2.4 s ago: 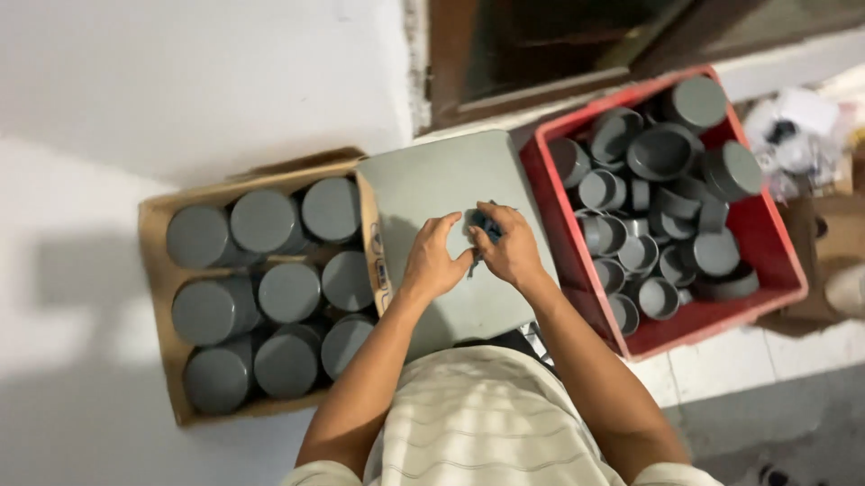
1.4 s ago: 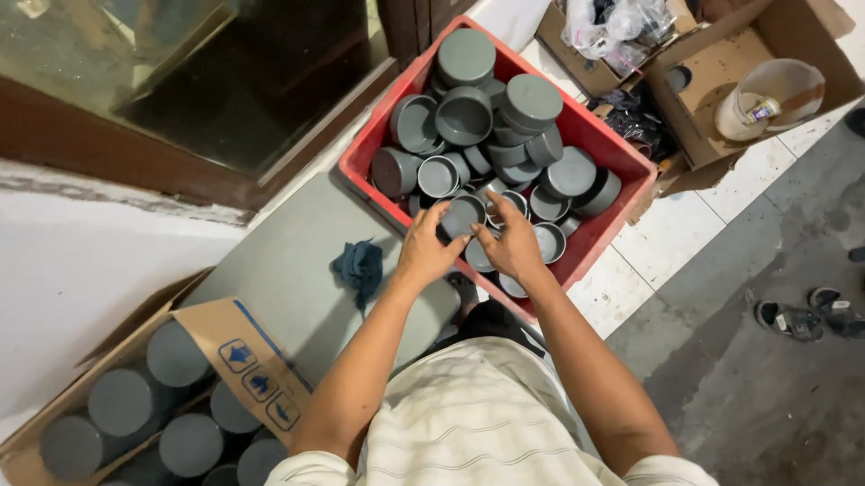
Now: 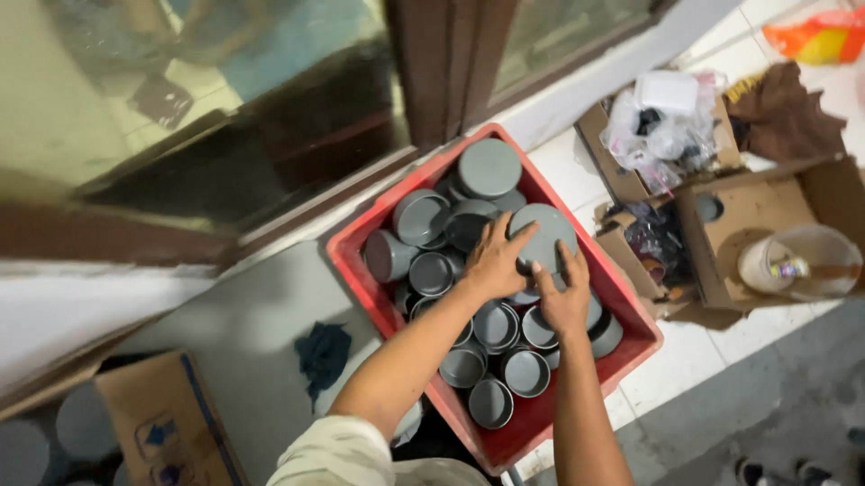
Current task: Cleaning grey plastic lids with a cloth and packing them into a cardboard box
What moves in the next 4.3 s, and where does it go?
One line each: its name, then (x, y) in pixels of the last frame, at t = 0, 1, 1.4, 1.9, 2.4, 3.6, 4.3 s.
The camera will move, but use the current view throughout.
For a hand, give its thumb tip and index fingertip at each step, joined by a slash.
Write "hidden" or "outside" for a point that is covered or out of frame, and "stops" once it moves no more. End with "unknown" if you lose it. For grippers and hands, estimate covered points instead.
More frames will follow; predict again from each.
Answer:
blue cloth: (322, 354) (322, 354) (322, 354) (325, 342) (293, 382) (285, 390) (299, 378)
large grey plastic lid: (541, 239) (250, 404) (278, 385) (276, 386) (304, 392) (310, 377) (304, 391)
left hand: (532, 279)/(536, 226) (272, 441)/(219, 410) (298, 416)/(249, 394) (304, 406)/(254, 401) (322, 417)/(285, 391) (311, 394)/(278, 383) (321, 418)/(272, 394)
right hand: (535, 265)/(562, 241) (259, 430)/(258, 396) (297, 394)/(292, 372) (338, 363)/(328, 355) (296, 410)/(292, 378) (295, 421)/(294, 403) (302, 385)/(306, 379)

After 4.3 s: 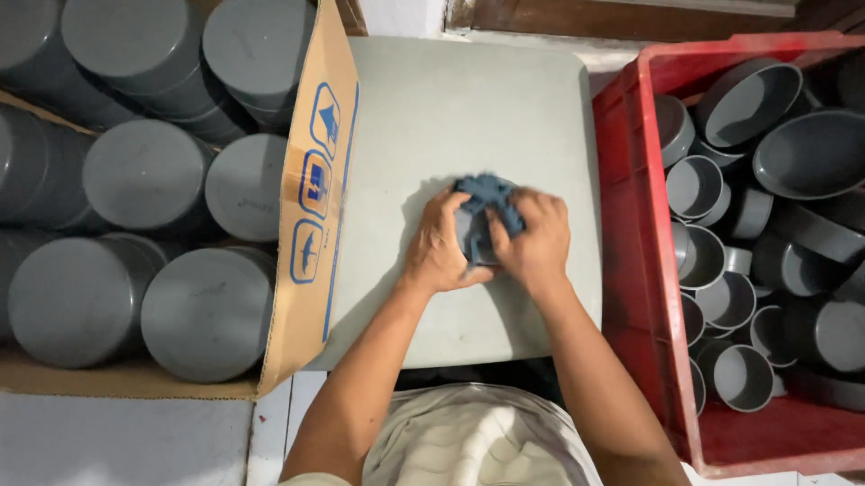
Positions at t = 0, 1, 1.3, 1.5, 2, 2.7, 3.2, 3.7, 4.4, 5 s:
blue cloth: (489, 205) (492, 184) (394, 371) (420, 262) (558, 157) (545, 125) (434, 272) (468, 212) (492, 152) (474, 159)
large grey plastic lid: (484, 227) (484, 223) (486, 212) (488, 216) (476, 201) (476, 159) (478, 160) (459, 159) (473, 169) (474, 155)
left hand: (487, 272)/(466, 195) (491, 257)/(459, 191) (495, 260)/(464, 192) (499, 257)/(464, 188) (498, 245)/(457, 180) (494, 213)/(467, 135) (481, 197)/(469, 138) (485, 199)/(452, 134) (487, 208)/(453, 125) (483, 198)/(451, 122)
right hand: (492, 215)/(508, 208) (492, 227)/(512, 197) (464, 394)/(396, 367) (448, 297)/(428, 253) (569, 152)/(576, 150) (587, 124)/(577, 131) (474, 230)/(451, 229) (462, 214)/(473, 133) (487, 174)/(494, 132) (476, 175)/(477, 171)

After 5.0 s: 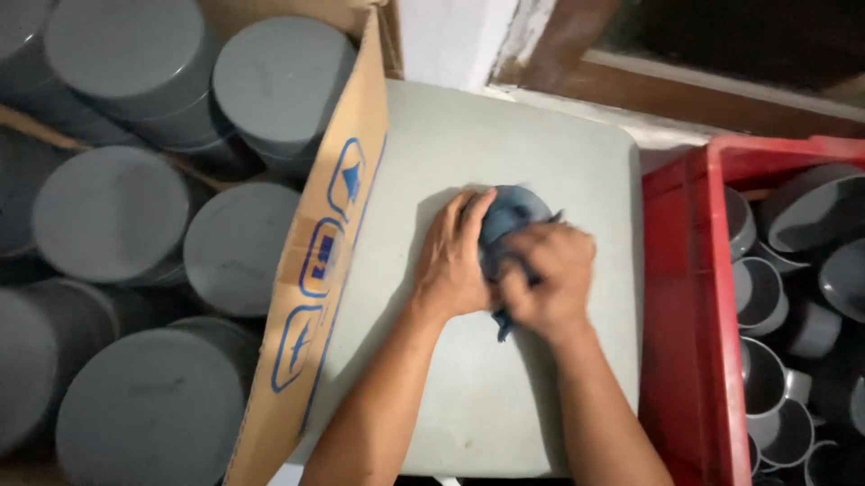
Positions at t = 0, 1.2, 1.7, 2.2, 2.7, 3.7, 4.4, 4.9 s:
blue cloth: (511, 236) (503, 243) (508, 251) (505, 253) (509, 238) (519, 222) (544, 220) (532, 219)
large grey plastic lid: (511, 231) (501, 236) (505, 238) (500, 247) (495, 247) (501, 249) (497, 244) (497, 238)
left hand: (514, 280)/(490, 191) (503, 289)/(489, 191) (505, 298)/(499, 200) (512, 308)/(495, 200) (505, 302)/(482, 188) (508, 301)/(492, 191) (510, 306)/(494, 207) (500, 303)/(500, 224)
right hand: (509, 254)/(512, 249) (488, 266)/(502, 244) (484, 279)/(509, 260) (490, 276)/(518, 259) (497, 258)/(519, 245) (509, 241)/(531, 228) (567, 226)/(555, 205) (514, 235)/(538, 210)

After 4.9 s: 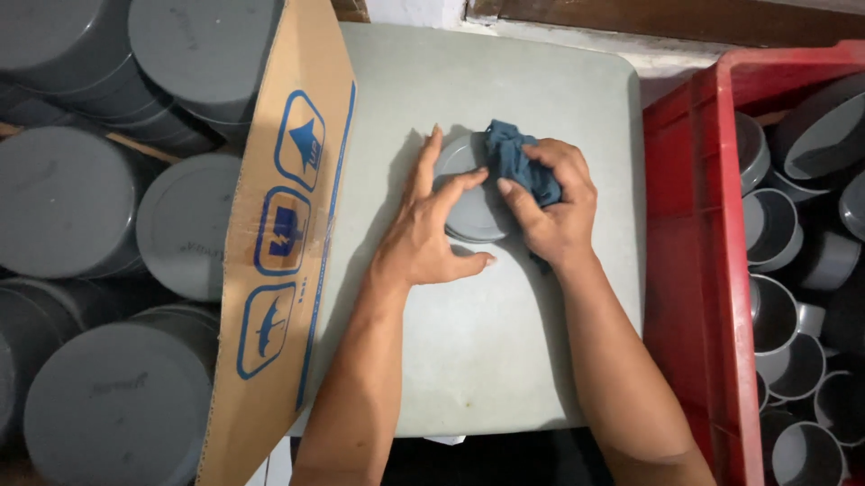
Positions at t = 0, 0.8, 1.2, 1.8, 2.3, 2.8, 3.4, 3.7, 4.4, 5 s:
blue cloth: (518, 165) (487, 191) (483, 196) (500, 192) (497, 195) (514, 184) (525, 168) (502, 182) (515, 175) (525, 169)
large grey plastic lid: (481, 189) (468, 180) (483, 186) (485, 201) (483, 205) (494, 216) (497, 214) (481, 194) (489, 215) (493, 216)
left hand: (489, 258)/(483, 172) (479, 235)/(455, 148) (488, 248)/(470, 145) (496, 271)/(476, 150) (498, 270)/(469, 149) (497, 277)/(476, 155) (498, 280)/(484, 150) (497, 255)/(469, 145) (496, 282)/(466, 155) (498, 281)/(473, 145)
right hand: (499, 184)/(523, 154) (474, 211)/(488, 183) (474, 219)/(487, 193) (479, 217)/(507, 190) (482, 221)/(494, 180) (496, 203)/(510, 172) (516, 179)/(529, 156) (488, 201)/(499, 174) (509, 192)/(522, 173) (521, 178)/(540, 170)

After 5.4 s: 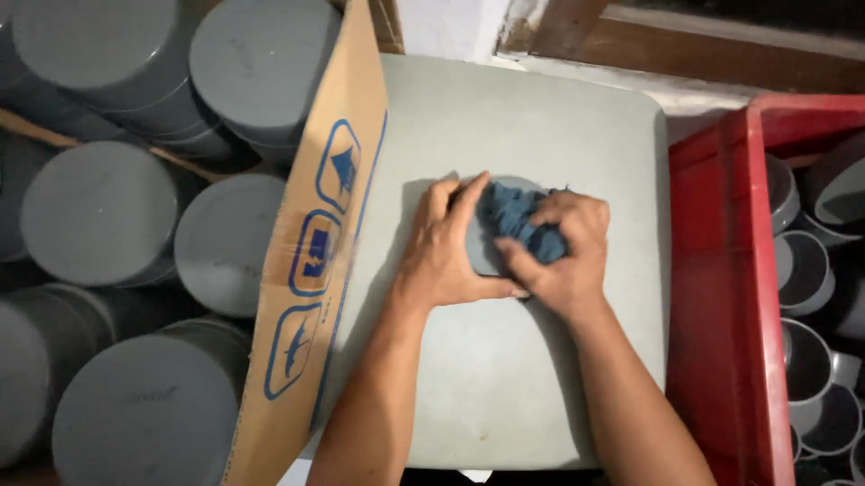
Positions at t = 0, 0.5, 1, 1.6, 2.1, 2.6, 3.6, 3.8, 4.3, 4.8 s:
blue cloth: (524, 223) (521, 226) (518, 230) (522, 227) (516, 229) (514, 239) (515, 236) (532, 222) (530, 215) (550, 216)
large grey plastic lid: (510, 229) (511, 226) (507, 216) (507, 219) (505, 221) (508, 229) (498, 216) (503, 229) (495, 220) (494, 214)
left hand: (513, 286)/(489, 179) (516, 287)/(487, 176) (505, 268)/(481, 172) (504, 271)/(482, 174) (504, 274)/(486, 172) (511, 289)/(485, 179) (503, 266)/(472, 174) (501, 302)/(485, 189) (515, 281)/(487, 187) (543, 269)/(473, 182)
right hand: (503, 241)/(537, 223) (498, 244)/(526, 228) (492, 248)/(520, 236) (495, 244)/(520, 232) (492, 248)/(516, 235) (495, 253)/(497, 228) (495, 250)/(504, 224) (516, 236)/(525, 209) (519, 233)/(530, 205) (538, 242)/(567, 205)

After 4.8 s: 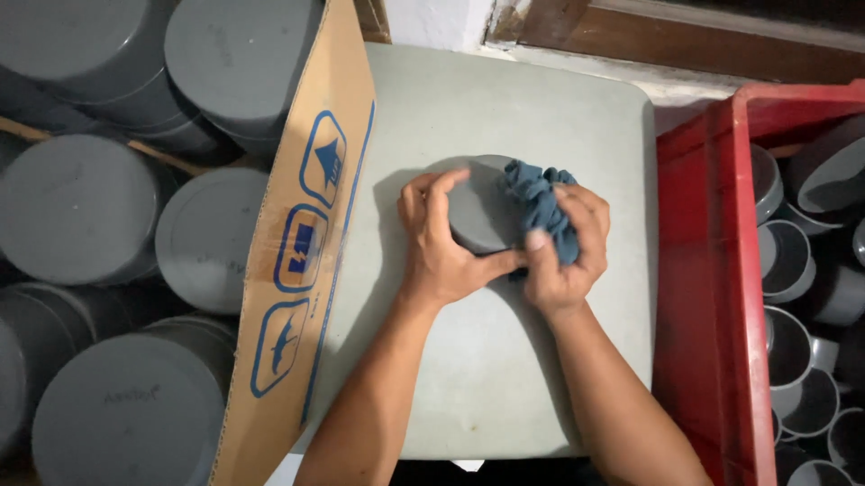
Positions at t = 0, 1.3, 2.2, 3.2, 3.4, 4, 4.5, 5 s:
blue cloth: (543, 207) (574, 207) (555, 239) (554, 223) (525, 206) (513, 232) (523, 227) (509, 238)
large grey plastic lid: (487, 205) (496, 214) (495, 232) (497, 220) (488, 229) (492, 273) (498, 263) (494, 295)
left hand: (536, 260)/(465, 173) (488, 237)/(468, 176) (514, 252)/(497, 207) (479, 201)/(481, 167) (476, 195)/(474, 168) (485, 222)/(489, 214) (479, 219)/(476, 211) (490, 241)/(500, 209)
right hand: (531, 233)/(560, 195) (577, 234)/(595, 211) (552, 269)/(571, 250) (543, 247)/(572, 231) (505, 224)/(533, 204) (498, 253)/(522, 212) (517, 256)/(547, 216) (495, 270)/(504, 224)

